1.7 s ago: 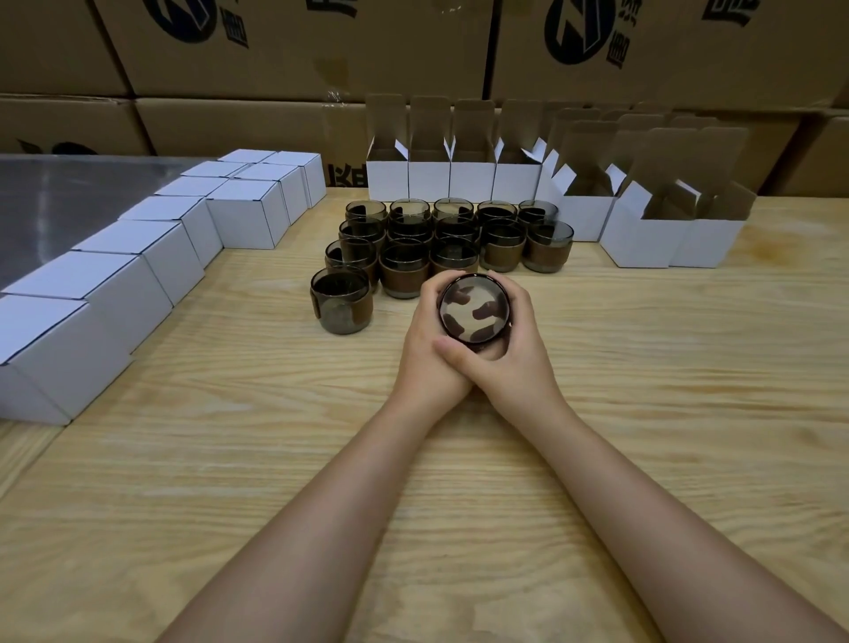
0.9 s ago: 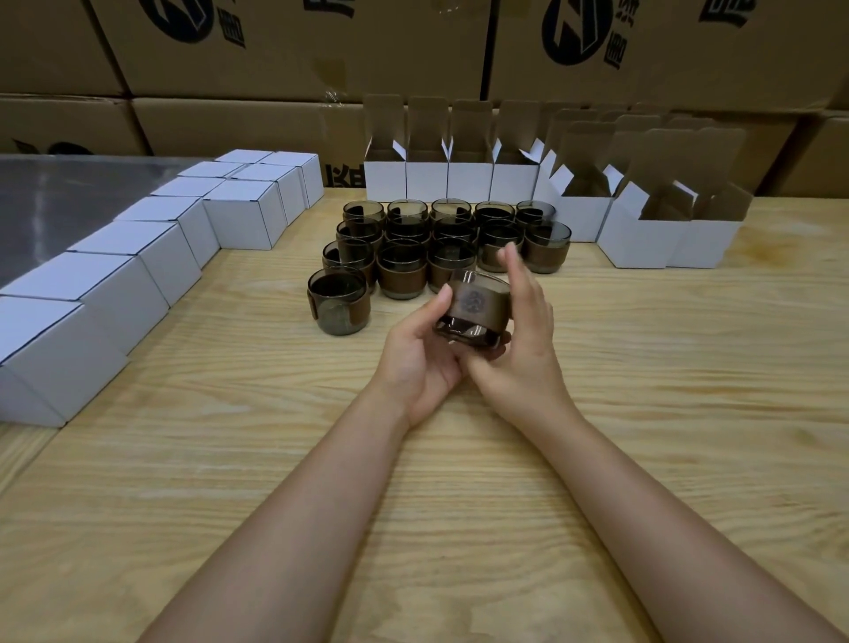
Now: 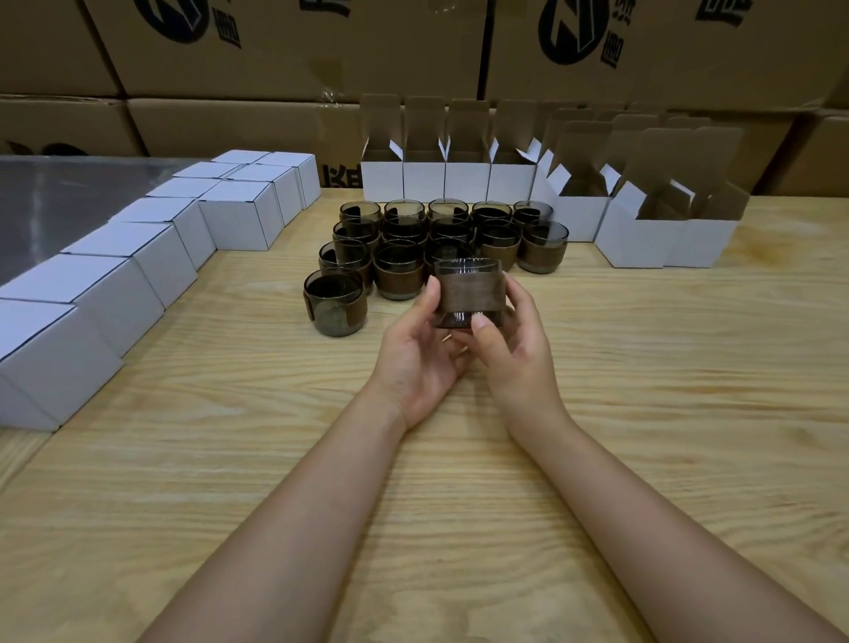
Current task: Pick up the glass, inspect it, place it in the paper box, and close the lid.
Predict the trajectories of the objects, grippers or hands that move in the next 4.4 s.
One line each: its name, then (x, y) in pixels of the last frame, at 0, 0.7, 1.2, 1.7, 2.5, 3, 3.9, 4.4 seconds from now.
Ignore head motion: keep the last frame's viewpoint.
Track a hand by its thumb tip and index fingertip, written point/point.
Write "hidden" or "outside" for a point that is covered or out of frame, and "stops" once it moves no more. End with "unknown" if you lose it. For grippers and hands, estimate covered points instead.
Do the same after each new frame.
smoky glass with brown sleeve: (468, 292) (475, 298) (469, 285) (468, 290) (468, 285) (472, 279) (463, 292) (451, 293)
left hand: (440, 282)/(479, 288) (457, 292)/(474, 290) (457, 291)/(469, 280) (462, 298)/(455, 276) (459, 294)/(467, 282) (421, 271)/(451, 272) (429, 277)/(460, 283) (428, 275)/(461, 288)
right hand: (469, 320)/(486, 274) (449, 321)/(499, 261) (481, 304)/(486, 282) (453, 318)/(495, 277) (484, 298)/(501, 278) (491, 298)/(460, 300) (467, 317)/(477, 290) (477, 309)/(468, 294)

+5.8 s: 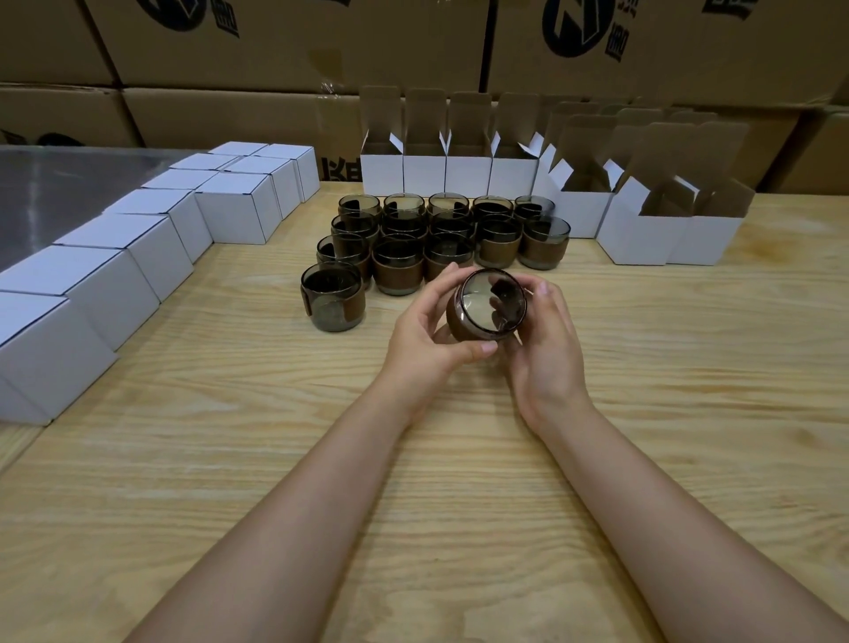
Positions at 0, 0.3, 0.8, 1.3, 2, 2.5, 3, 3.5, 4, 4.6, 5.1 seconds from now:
smoky glass with brown sleeve: (487, 305) (489, 316) (470, 305) (444, 307) (440, 304) (445, 302) (433, 303) stops
small white paper box: (643, 221) (643, 221) (643, 221) (643, 221) (642, 217) (612, 262) (534, 335) (533, 344) (539, 352) (550, 364) (549, 364)
left hand: (496, 356)/(475, 272) (495, 368)/(481, 283) (485, 338)/(459, 274) (455, 323)/(408, 274) (456, 312)/(405, 265) (467, 307)/(442, 274) (526, 352)/(479, 260) (536, 368)/(492, 256) (536, 338)/(511, 268) (473, 323)/(491, 303) (475, 336)/(523, 301)
right hand: (533, 284)/(506, 280) (529, 286)/(508, 285) (504, 292)/(482, 273) (468, 315)/(460, 291) (637, 224)/(638, 217) (602, 254)/(598, 269) (504, 319)/(503, 330) (577, 272)/(583, 276) (606, 312)/(575, 293) (599, 327)/(588, 318) (597, 317)/(557, 272)

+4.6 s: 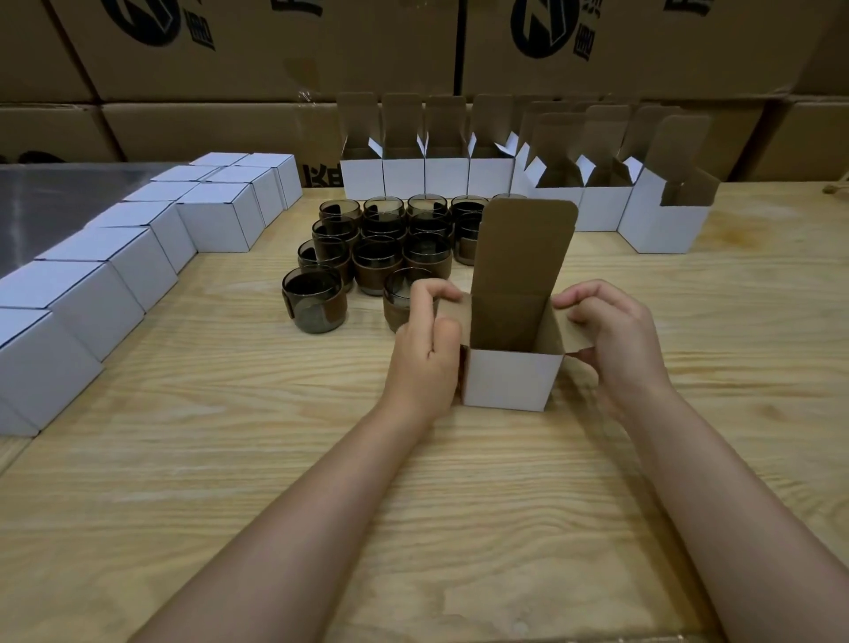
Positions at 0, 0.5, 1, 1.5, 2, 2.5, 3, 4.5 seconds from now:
smoky glass with brown sleeve: (411, 300) (411, 300) (411, 300) (411, 300) (410, 304) (469, 228) (488, 319) (482, 325)
small white paper box: (513, 350) (514, 351) (518, 358) (516, 362) (515, 359) (501, 343) (490, 345) (488, 341)
left hand: (447, 318)/(464, 297) (451, 330)/(495, 294) (471, 329)/(498, 281) (513, 352)/(497, 295) (527, 385)/(495, 290) (497, 371)/(475, 280) (481, 366)/(451, 269) (446, 283)/(450, 260)
right hand: (570, 316)/(558, 307) (568, 306)/(526, 265) (570, 308)/(536, 261) (557, 286)/(537, 271) (398, 309)/(387, 260) (467, 212)/(453, 191) (468, 336)/(462, 279) (509, 301)/(502, 272)

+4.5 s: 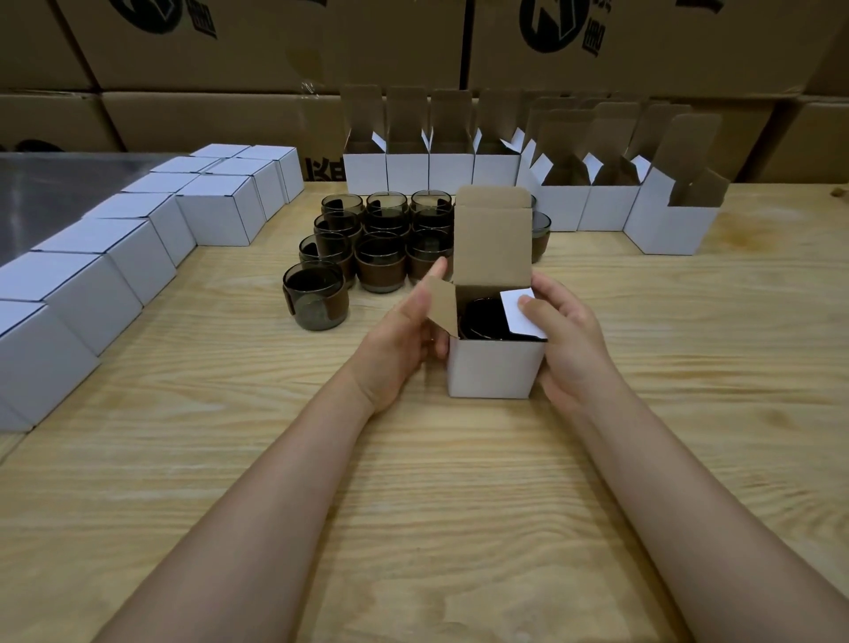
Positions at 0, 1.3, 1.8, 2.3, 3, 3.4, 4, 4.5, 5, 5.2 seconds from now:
small white paper box: (494, 342) (477, 354) (474, 351) (469, 353) (474, 350) stops
left hand: (451, 282)/(454, 258) (441, 305)/(476, 278) (435, 299)/(476, 281) (495, 370)/(485, 304) (496, 379)/(473, 273) (495, 374)/(478, 298) (466, 331)/(482, 307) (459, 341)/(484, 277) (462, 326)/(455, 309) (449, 327)/(448, 326)
right hand: (514, 301)/(508, 271) (516, 283)/(500, 293) (492, 339)/(474, 304) (474, 362)/(471, 319) (483, 342)/(470, 310) (485, 324)/(469, 310) (488, 324)/(470, 308) (503, 323)/(469, 294) (503, 331)/(505, 324) (506, 336)/(522, 341)

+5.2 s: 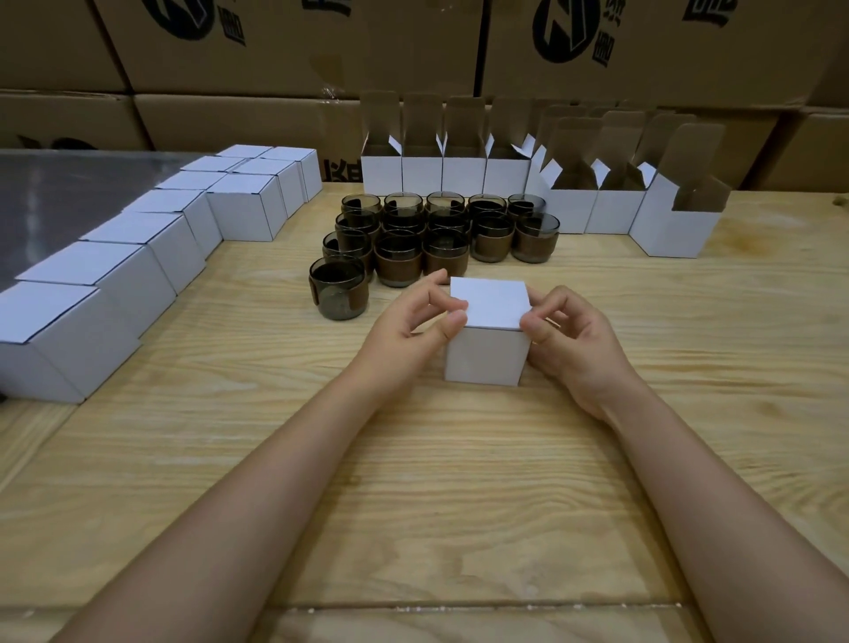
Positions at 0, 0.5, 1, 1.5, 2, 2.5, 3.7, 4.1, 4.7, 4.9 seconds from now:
small white paper box: (487, 331) (458, 329) (259, 312) (235, 229) (238, 219) stops
smoky glass with brown sleeve: (340, 286) (340, 286) (340, 286) (340, 286) (340, 286) (338, 284) (467, 327) (465, 317) (481, 324) (488, 332)
left hand: (466, 316)/(465, 316) (500, 395)/(458, 296) (290, 355)/(227, 302) (264, 250)/(216, 217) (267, 236)/(221, 173) (377, 284)/(281, 252) (485, 369)/(467, 300) (476, 359)/(462, 296) (494, 369)/(487, 288) (503, 369)/(500, 292)
right hand: (518, 325)/(533, 329) (498, 343)/(492, 328) (465, 344)/(443, 323) (472, 348)/(447, 336) (472, 344)/(448, 338) (466, 341)/(445, 339) (452, 346)/(476, 301) (485, 304)/(474, 290) (499, 286)/(500, 302) (489, 285)/(500, 302)

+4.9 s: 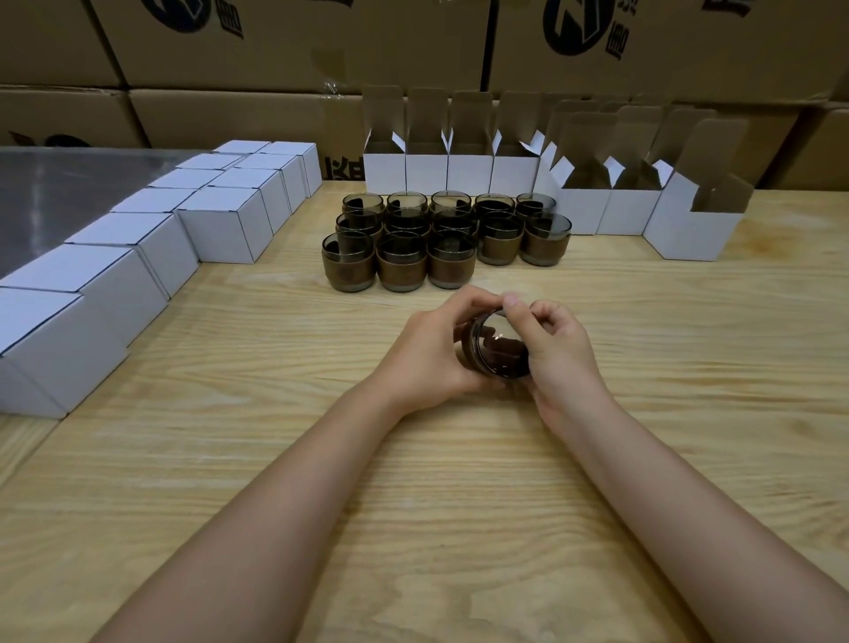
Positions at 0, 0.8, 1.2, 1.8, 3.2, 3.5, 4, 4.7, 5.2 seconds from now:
smoky glass with brown sleeve: (499, 343) (488, 336) (489, 321) (500, 330) (481, 321) (486, 323) (495, 326) (486, 318) (495, 304)
left hand: (514, 383)/(512, 302) (486, 382)/(485, 306) (487, 372)/(483, 293) (523, 387)/(511, 274) (502, 371)/(489, 285) (513, 370)/(495, 281) (499, 366)/(499, 286) (520, 362)/(498, 273) (457, 298)/(481, 298)
right hand: (500, 294)/(512, 311) (508, 357)/(496, 303) (502, 353)/(497, 289) (521, 283)/(486, 336) (502, 330)/(489, 276) (507, 290)/(488, 286) (456, 335)/(494, 289) (516, 282)/(490, 274) (476, 334)/(508, 257)

